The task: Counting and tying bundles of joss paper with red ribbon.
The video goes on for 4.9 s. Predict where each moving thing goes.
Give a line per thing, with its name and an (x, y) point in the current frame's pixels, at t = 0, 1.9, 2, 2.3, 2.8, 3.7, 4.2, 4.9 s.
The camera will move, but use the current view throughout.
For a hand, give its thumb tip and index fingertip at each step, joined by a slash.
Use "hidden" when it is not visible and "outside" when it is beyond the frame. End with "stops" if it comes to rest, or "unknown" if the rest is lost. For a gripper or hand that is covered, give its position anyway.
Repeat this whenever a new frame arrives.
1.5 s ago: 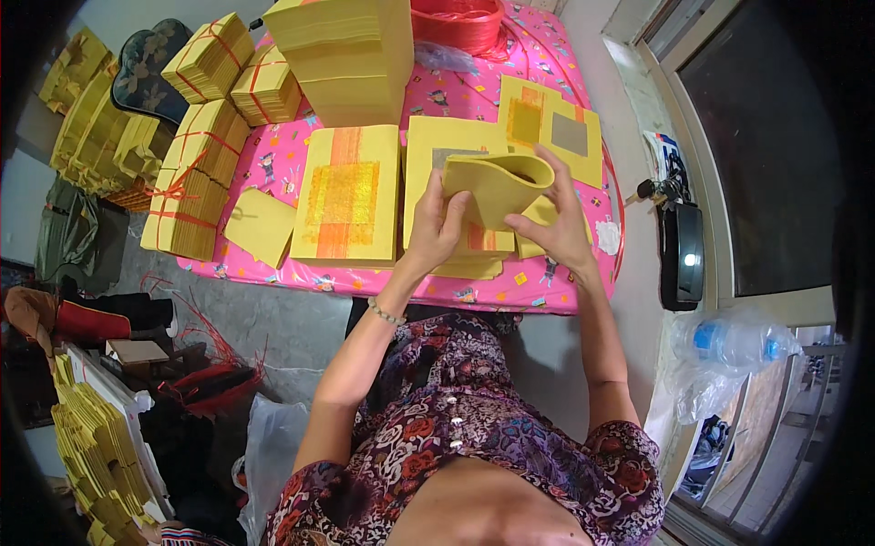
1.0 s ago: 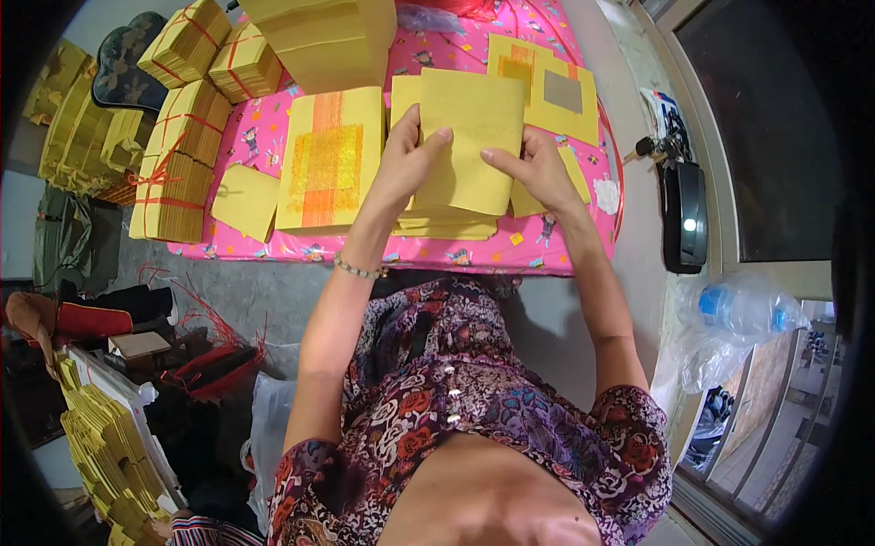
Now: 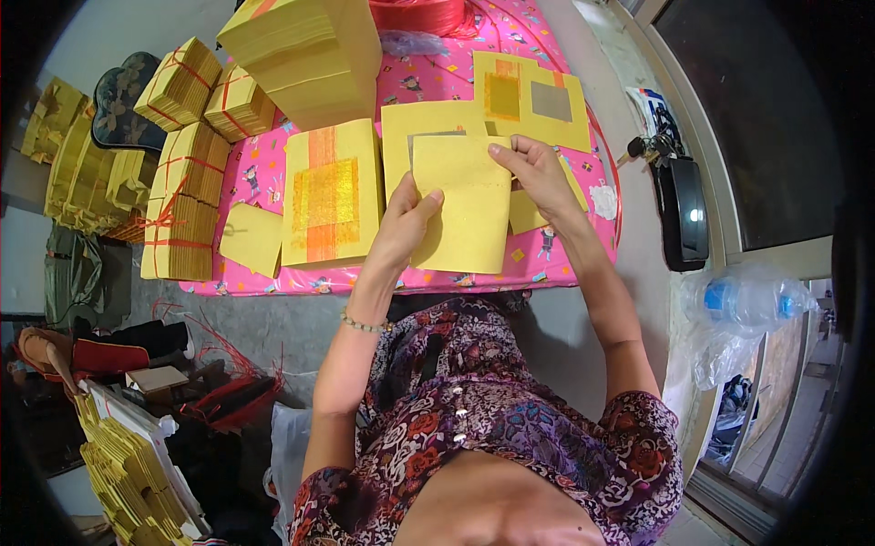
sheaf of yellow joss paper: (461, 203) (459, 185) (461, 185) (482, 202) (554, 175) (547, 195) (544, 195) (542, 188)
left hand: (443, 190)/(441, 164) (429, 167)/(429, 149) (433, 170)/(434, 151) (454, 183)/(454, 161) (532, 160)/(517, 141) (517, 183)/(518, 164) (521, 187)/(520, 166) (440, 235)/(438, 204)
right hand: (493, 147)/(487, 155) (491, 184)/(493, 200) (494, 173)/(495, 190) (513, 162)/(507, 175) (589, 162)/(586, 162) (574, 197)/(582, 199) (569, 206)/(581, 202) (504, 221)/(506, 196)

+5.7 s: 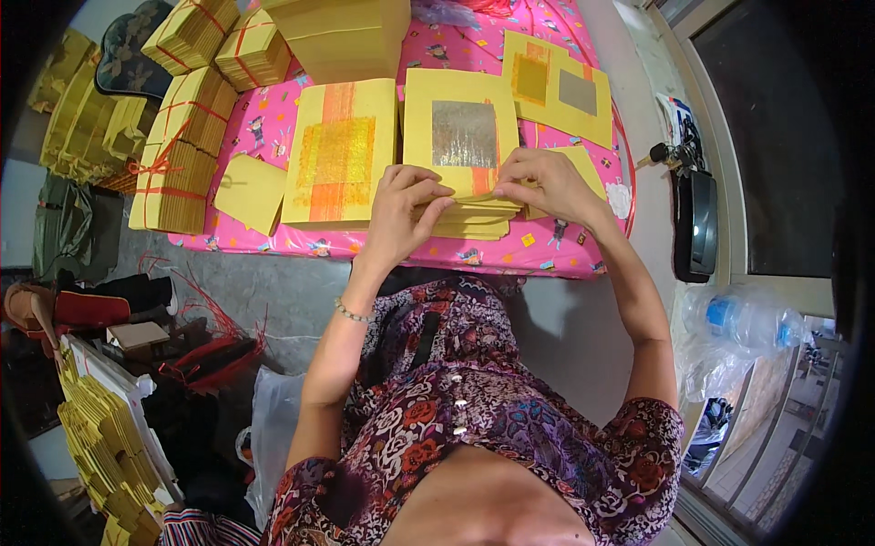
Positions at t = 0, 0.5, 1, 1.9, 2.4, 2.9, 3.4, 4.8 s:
sheaf of yellow joss paper with silver foil: (462, 136) (463, 138) (464, 128) (447, 114) (460, 119) (501, 139) (485, 133) (485, 142)
left hand: (447, 203)/(446, 194) (442, 196)/(443, 193) (467, 190)/(465, 167) (384, 150)/(378, 131) (394, 146)/(391, 124) (479, 153)/(476, 116) (458, 146)/(436, 116) (474, 136)/(465, 112)
right hand: (504, 192)/(510, 186) (500, 187)/(510, 182) (498, 178)/(508, 165) (538, 90)/(513, 80) (556, 91)/(532, 82) (481, 128)/(468, 118) (486, 173)/(502, 120) (498, 138)/(497, 115)

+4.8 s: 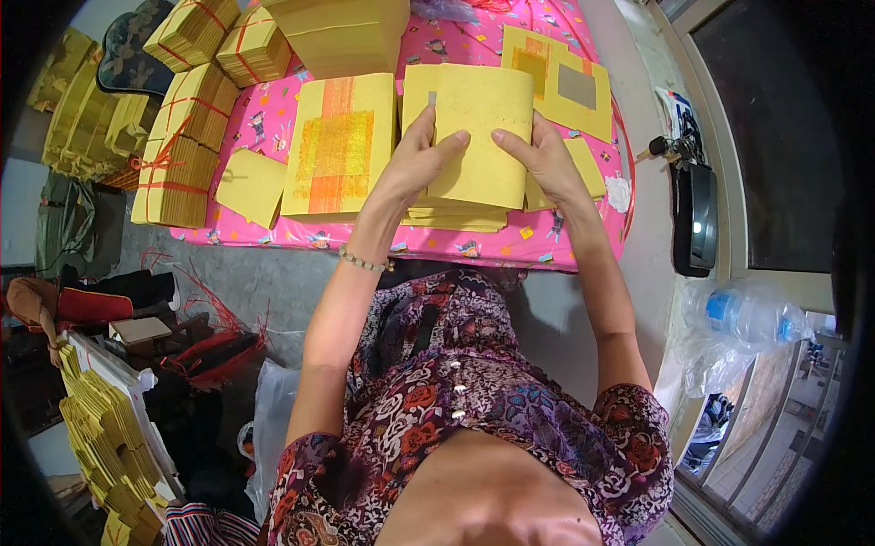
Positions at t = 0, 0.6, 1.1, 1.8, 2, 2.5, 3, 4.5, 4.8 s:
sheaf of yellow joss paper with silver foil: (481, 135) (487, 132) (491, 149) (502, 154) (503, 145) (509, 141) (509, 130) (574, 172) (569, 173)
left hand: (471, 130)/(463, 107) (471, 143)/(458, 105) (470, 149)/(462, 110) (473, 140)/(473, 119) (475, 130)/(478, 115) (479, 128)/(478, 113) (473, 121)/(463, 98) (538, 148)/(539, 124) (530, 155)/(532, 135)
right hand: (495, 132)/(495, 110) (496, 155)/(506, 111) (515, 130)/(505, 121) (515, 136)/(507, 142) (517, 134)/(512, 147) (516, 158)/(512, 167) (520, 176)/(515, 182) (593, 178)/(591, 178) (586, 181)/(585, 182)

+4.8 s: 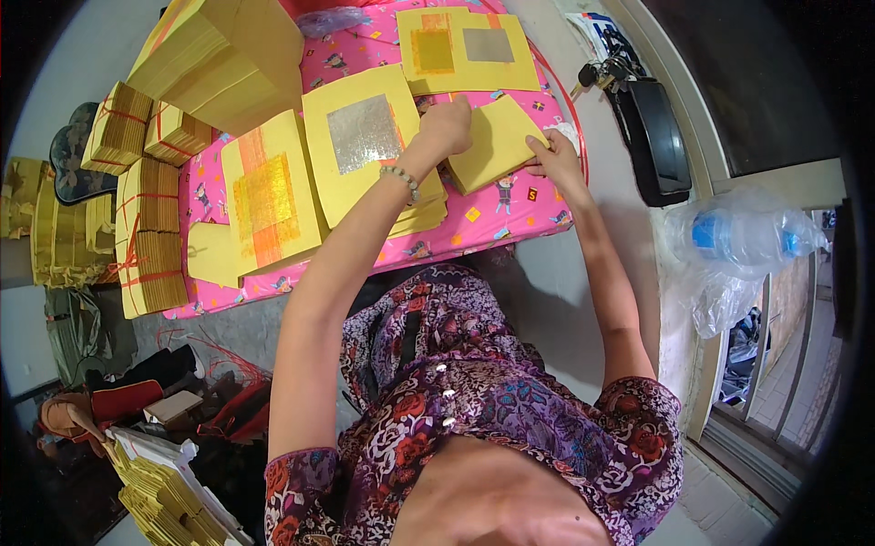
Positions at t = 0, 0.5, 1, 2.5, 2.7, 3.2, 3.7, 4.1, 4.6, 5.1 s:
sheaf of yellow joss paper with silver foil: (492, 139) (494, 139) (467, 138) stops
left hand: (459, 132)/(456, 111) (460, 129)/(458, 113) (403, 172)/(396, 145) (386, 207)/(380, 195) (386, 207)/(379, 194) (361, 183)/(366, 164) (294, 181)/(289, 160) (288, 178)/(277, 154) (291, 181)/(280, 158) (287, 187)/(279, 164)
right hand: (528, 137)/(530, 138) (529, 145)/(540, 131) (469, 165)/(468, 140) (433, 178)/(440, 172) (432, 177)/(439, 172) (407, 148)/(408, 132) (435, 72)/(423, 55) (437, 70)/(422, 75) (441, 70)/(442, 90) (449, 73)/(443, 96)

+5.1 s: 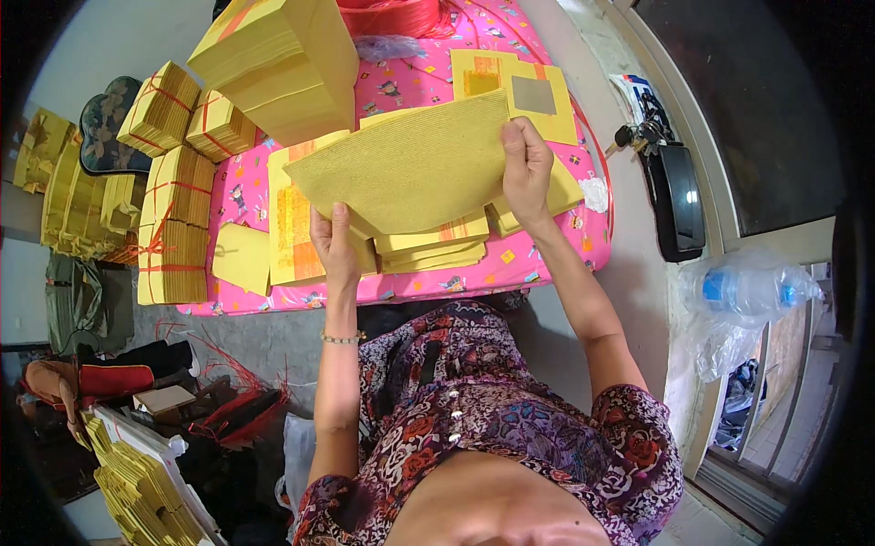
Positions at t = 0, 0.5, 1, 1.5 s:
sheaf of yellow joss paper with silver foil: (406, 167) (403, 172) (448, 191) (445, 165)
left hand: (339, 205)/(332, 181) (337, 206)/(329, 183) (415, 189)/(422, 156) (423, 179)/(419, 159)
right hand: (512, 125)/(501, 145) (497, 142)/(491, 140) (439, 146)/(427, 143) (482, 151)/(464, 129)

